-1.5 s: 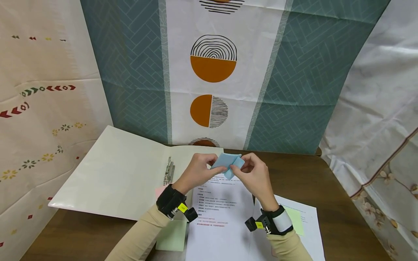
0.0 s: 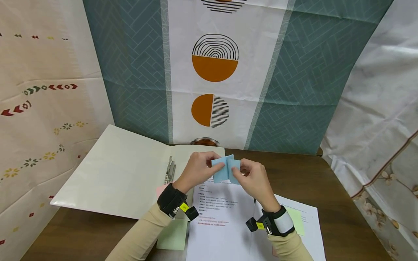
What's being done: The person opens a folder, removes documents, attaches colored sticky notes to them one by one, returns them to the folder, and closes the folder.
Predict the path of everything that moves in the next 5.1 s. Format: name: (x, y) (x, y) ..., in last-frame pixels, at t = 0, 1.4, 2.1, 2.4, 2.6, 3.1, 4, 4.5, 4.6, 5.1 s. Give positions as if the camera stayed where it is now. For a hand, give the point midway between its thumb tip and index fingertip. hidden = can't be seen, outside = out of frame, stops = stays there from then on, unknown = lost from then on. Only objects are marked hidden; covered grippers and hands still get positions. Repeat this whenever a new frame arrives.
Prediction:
blue sticky note pad: (221, 168) (206, 154) (202, 167) (189, 185) (181, 194) (174, 208) (173, 211) (176, 216) stops
single blue sticky note: (236, 171) (252, 159) (253, 159) (252, 159) (252, 159) (251, 160) (249, 161) (249, 157) (248, 155) (233, 163)
left hand: (221, 163) (200, 150) (198, 164) (188, 180) (182, 189) (177, 203) (180, 188) (204, 167) (208, 165) (220, 157)
right hand: (233, 169) (255, 162) (257, 160) (256, 160) (256, 161) (254, 161) (252, 163) (253, 160) (252, 160) (238, 167)

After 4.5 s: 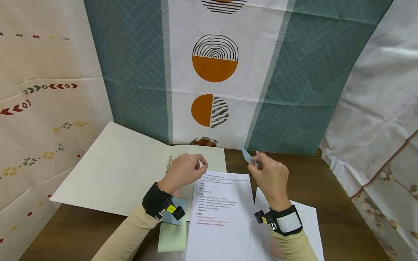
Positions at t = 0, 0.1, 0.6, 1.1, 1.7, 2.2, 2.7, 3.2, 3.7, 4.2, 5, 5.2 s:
single blue sticky note: (248, 157) (247, 154) (232, 162) (228, 163) (223, 166) (233, 173) (232, 177) (230, 193) (229, 202) (228, 204) (227, 209) (225, 210)
left hand: (203, 166) (207, 165) (219, 157) (215, 156) (210, 157) (220, 165) (220, 173) (219, 192) (218, 199) stops
right hand: (252, 160) (252, 160) (237, 167) (233, 169) (240, 164) (240, 166) (242, 174) (238, 192) (236, 200) (236, 201) (226, 207) (225, 208)

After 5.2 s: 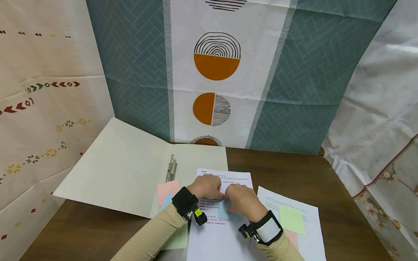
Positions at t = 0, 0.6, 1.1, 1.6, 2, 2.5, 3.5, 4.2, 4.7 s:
left hand: (218, 197) (218, 198) (218, 198) (220, 197) (230, 203) (222, 207) (215, 207) stops
right hand: (227, 207) (238, 205) (233, 208) (238, 205) (236, 204) (237, 203) (236, 205) (250, 189) (285, 206)

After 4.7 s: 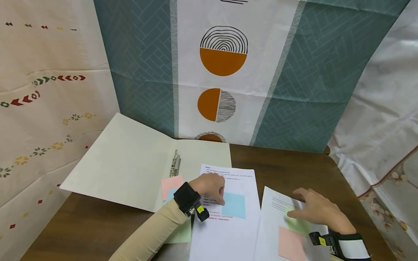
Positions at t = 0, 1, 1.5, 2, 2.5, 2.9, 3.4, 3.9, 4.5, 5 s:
printed sheet with green and pink notes: (290, 232) (291, 232) (297, 230) (292, 226) (276, 218) (260, 213) (240, 212) (227, 211) stops
left hand: (220, 203) (220, 203) (220, 203) (220, 203) (217, 194) (209, 191) (196, 189) (191, 187) (195, 192) (195, 194)
right hand: (290, 204) (306, 220) (307, 213) (310, 203) (292, 191) (274, 185) (251, 183) (235, 182) (234, 178) (253, 180)

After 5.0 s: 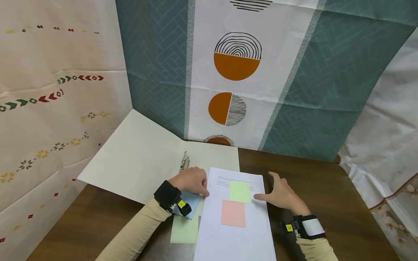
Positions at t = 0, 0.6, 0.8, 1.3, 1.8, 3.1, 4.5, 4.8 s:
printed sheet with green and pink notes: (234, 216) (234, 216) (235, 216) (236, 215) (240, 213) (280, 210) stops
stack of printed documents: hidden hidden (235, 221) (237, 220) (242, 218) (278, 217) stops
left hand: (203, 195) (202, 197) (202, 198) (201, 199) (201, 199) (201, 199) (192, 186) (191, 191)
right hand: (261, 185) (266, 200) (261, 197) (249, 192) (256, 189) (304, 194) (302, 188) (302, 188)

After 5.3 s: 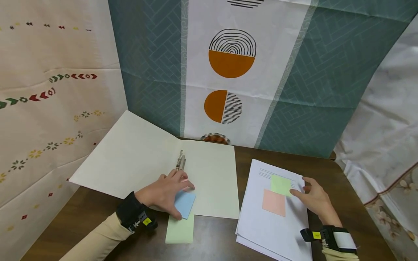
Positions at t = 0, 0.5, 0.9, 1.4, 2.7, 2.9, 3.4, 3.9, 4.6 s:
blue sticky note pad: (182, 204) (184, 200) (181, 198) (189, 214) (215, 245) stops
pink sticky note pad: (177, 188) (177, 188) (177, 188) (177, 188) (177, 188) (177, 188) (179, 192) (183, 203) hidden
green sticky note pad: (180, 230) (180, 230) (180, 230) (180, 230) (180, 230) (180, 230) (178, 228) (179, 233) (192, 251)
left hand: (187, 204) (185, 203) (182, 200) (190, 215) (215, 241) (204, 221) (184, 210) (186, 217) (201, 249)

